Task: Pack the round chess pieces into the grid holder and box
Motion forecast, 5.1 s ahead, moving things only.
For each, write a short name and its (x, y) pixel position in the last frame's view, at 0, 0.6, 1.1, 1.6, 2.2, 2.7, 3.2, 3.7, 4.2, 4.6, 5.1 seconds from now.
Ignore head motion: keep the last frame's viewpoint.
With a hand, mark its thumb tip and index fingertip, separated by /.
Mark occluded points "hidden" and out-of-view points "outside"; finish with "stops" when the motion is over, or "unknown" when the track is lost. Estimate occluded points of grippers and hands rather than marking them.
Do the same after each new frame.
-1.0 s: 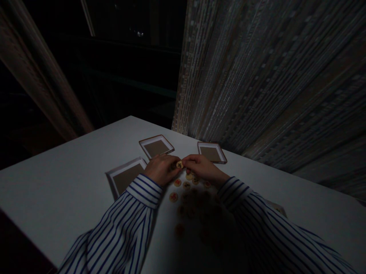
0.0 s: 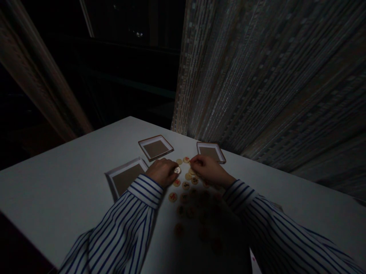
round wooden chess piece with black character: hidden hidden (194, 172) (193, 172) (190, 163) (187, 166) (187, 166) (186, 166) (188, 164) (186, 164) (181, 168)
left hand: (177, 173)/(178, 169) (177, 173)/(175, 170) (176, 174)/(175, 173) (178, 171)/(177, 168) (181, 172)/(182, 163) (186, 171)/(186, 161) (186, 170)/(186, 163) (185, 170)/(186, 163) (183, 168)/(189, 160) (176, 163)/(180, 156) (168, 161)/(174, 152)
right hand: (191, 165)/(189, 166) (195, 169)/(191, 168) (194, 174)/(191, 170) (194, 174)/(191, 170) (190, 165)/(191, 165) (189, 163)/(188, 164) (189, 163)/(188, 163) (190, 165)/(186, 164) (189, 170)/(185, 162) (186, 169)/(186, 164) (181, 171)/(184, 170)

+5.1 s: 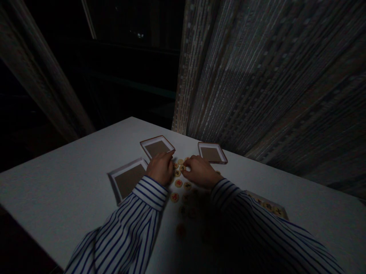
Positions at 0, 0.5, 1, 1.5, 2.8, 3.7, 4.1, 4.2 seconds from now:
round wooden chess piece with red character: hidden hidden (202, 172) (200, 171) (193, 168) (197, 166) (197, 171) (195, 171)
left hand: (169, 161)/(175, 152) (169, 162)/(175, 153) (171, 164)/(177, 156) (176, 164)/(179, 159) (192, 172)/(192, 167) (196, 166)/(197, 174) (200, 167)/(197, 178) (200, 167)/(197, 172)
right hand: (183, 171)/(185, 170) (188, 167)/(188, 163) (204, 175)/(199, 169) (201, 173)/(198, 169) (194, 166)/(193, 170) (200, 165)/(200, 173) (218, 171)/(216, 179) (226, 175)/(222, 181)

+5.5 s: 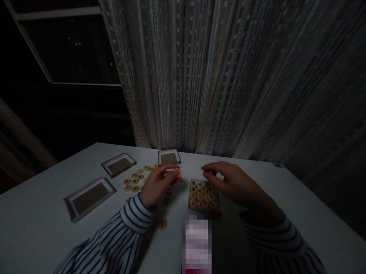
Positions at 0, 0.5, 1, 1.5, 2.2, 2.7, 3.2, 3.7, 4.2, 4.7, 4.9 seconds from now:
round wooden chess piece with red character: (178, 172) (202, 166) (204, 171) (205, 173) (214, 185) (215, 191) (215, 192) hidden hidden hidden hidden
left hand: (181, 171)/(179, 169) (205, 165)/(203, 163) (205, 169)/(209, 171) (205, 171)/(206, 173) (195, 173)/(197, 168) (193, 177)/(193, 170) stops
right hand: (205, 175)/(200, 171) (213, 170)/(207, 165) (209, 176)/(204, 169) (205, 178)/(203, 172) (216, 187)/(215, 186) (219, 195)/(217, 195) (218, 198)/(215, 196) stops

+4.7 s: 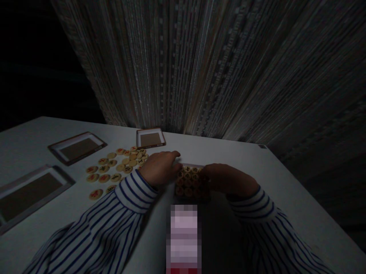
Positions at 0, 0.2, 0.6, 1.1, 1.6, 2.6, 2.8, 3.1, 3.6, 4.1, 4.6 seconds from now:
left hand: (180, 164)/(179, 156) (180, 165)/(179, 157) (180, 165)/(179, 157) (180, 165)/(179, 157) (177, 157)/(176, 152) (180, 158)/(176, 153) (179, 159)/(176, 154) (179, 159)/(176, 154) (179, 160)/(176, 154) (172, 154)/(172, 156) (161, 139)/(159, 143)
right hand: (205, 183)/(202, 181) (206, 183)/(202, 180) (206, 183)/(203, 181) (208, 181)/(206, 181) (212, 181)/(206, 181) (208, 183)/(202, 180) (209, 183)/(203, 180) (209, 182)/(203, 180) (209, 182)/(203, 180) (211, 169)/(209, 171) (206, 153)/(201, 151)

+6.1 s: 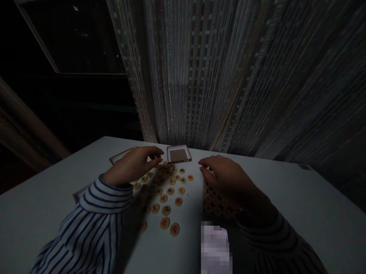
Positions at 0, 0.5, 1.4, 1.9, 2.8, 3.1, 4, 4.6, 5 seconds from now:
round wooden chess piece with black character: hidden hidden (156, 174) (156, 174) (155, 176) (154, 169) (150, 167) stops
left hand: (162, 159)/(163, 156) (150, 170)/(155, 169) (155, 181)/(158, 176) (156, 180)/(157, 177) (155, 177)/(156, 174) (153, 170)/(154, 167) (149, 165)/(153, 163) (150, 166)/(153, 164) (151, 171)/(152, 164)
right hand: (203, 169)/(198, 165) (194, 171)/(189, 169) (169, 175)/(166, 174) (170, 175)/(167, 174) (169, 177)/(167, 176) (169, 177)/(167, 176) (169, 178)/(167, 177) stops

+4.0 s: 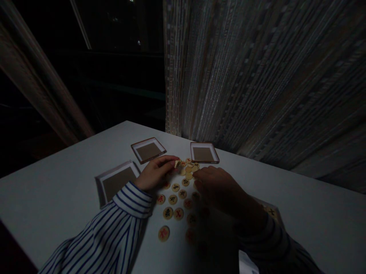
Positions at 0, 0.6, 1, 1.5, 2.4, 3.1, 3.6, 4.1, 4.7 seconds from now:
round wooden chess piece with black character: (177, 164) (177, 165) (176, 164) (176, 164) (176, 173) hidden hidden hidden hidden
left hand: (178, 162)/(179, 160) (177, 163)/(179, 161) (180, 169)/(179, 161) (180, 166)/(178, 163) (177, 175)/(179, 169) (178, 179)/(180, 176) (176, 180)/(178, 178) (175, 174)/(178, 175) (177, 172)/(180, 171)
right hand: (198, 182)/(195, 179) (198, 182)/(195, 182) (197, 183)/(195, 182) (198, 183)/(195, 182) (199, 183)/(195, 180) (201, 171)/(200, 173) (197, 171)/(195, 169) (196, 171)/(193, 170) (191, 169)/(190, 170)

